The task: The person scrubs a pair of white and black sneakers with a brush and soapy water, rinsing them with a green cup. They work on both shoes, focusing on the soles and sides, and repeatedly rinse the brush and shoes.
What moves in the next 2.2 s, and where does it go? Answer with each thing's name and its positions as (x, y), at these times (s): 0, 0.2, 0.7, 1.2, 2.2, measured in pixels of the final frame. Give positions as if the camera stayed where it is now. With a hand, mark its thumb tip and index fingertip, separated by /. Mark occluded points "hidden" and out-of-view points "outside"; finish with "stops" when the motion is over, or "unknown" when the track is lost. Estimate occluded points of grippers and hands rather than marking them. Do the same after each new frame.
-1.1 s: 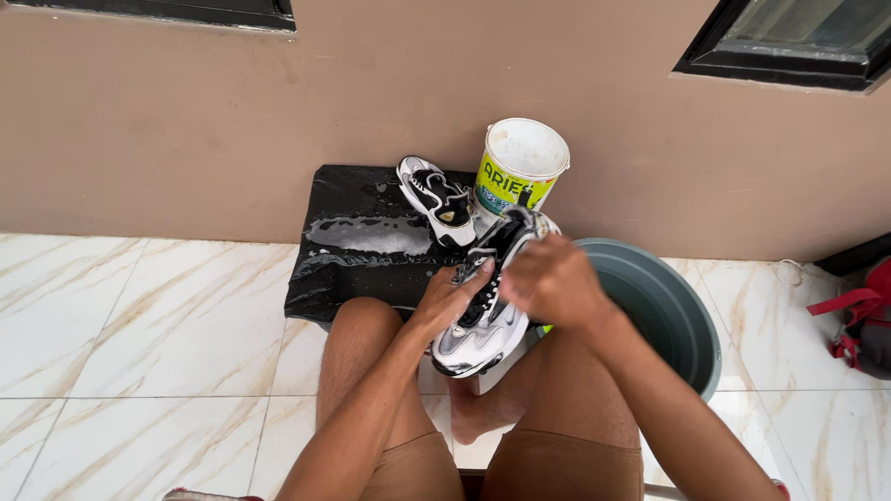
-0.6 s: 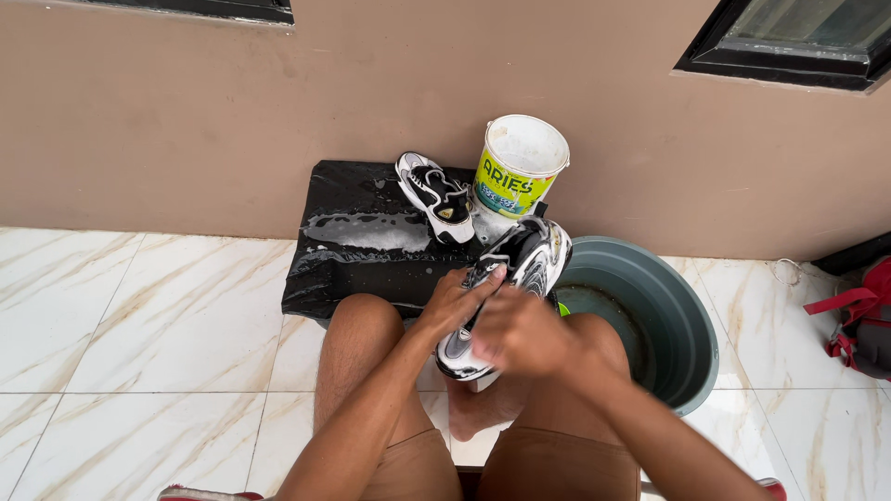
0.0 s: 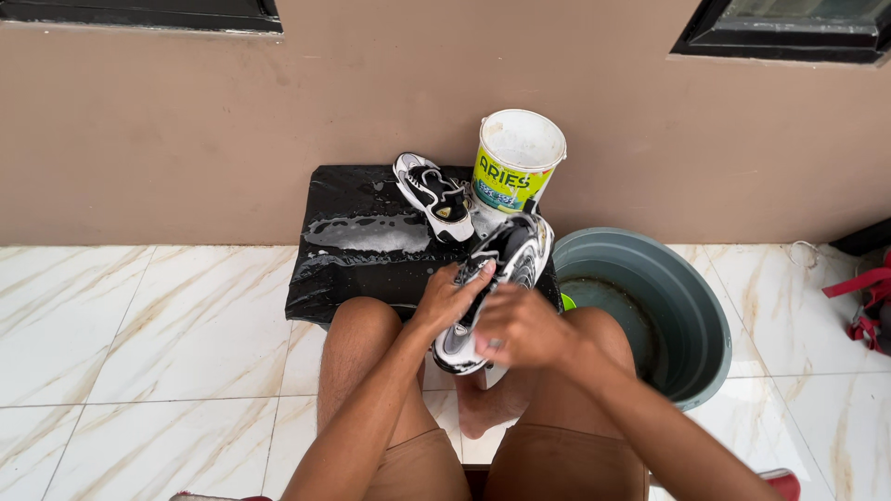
white and black sneaker: (493, 289) (490, 292) (485, 276) (473, 287) (459, 287)
pale green scrub brush: hidden hidden (480, 350) (528, 289) (506, 155)
left hand: (483, 265)/(465, 290) (499, 254)/(486, 287) (489, 253)/(476, 279) (484, 261)/(463, 267) (429, 225)/(416, 228)
right hand: (467, 336)/(491, 345) (523, 249)/(544, 272) (470, 321)/(469, 339) (531, 278)/(533, 281) (509, 150)/(508, 154)

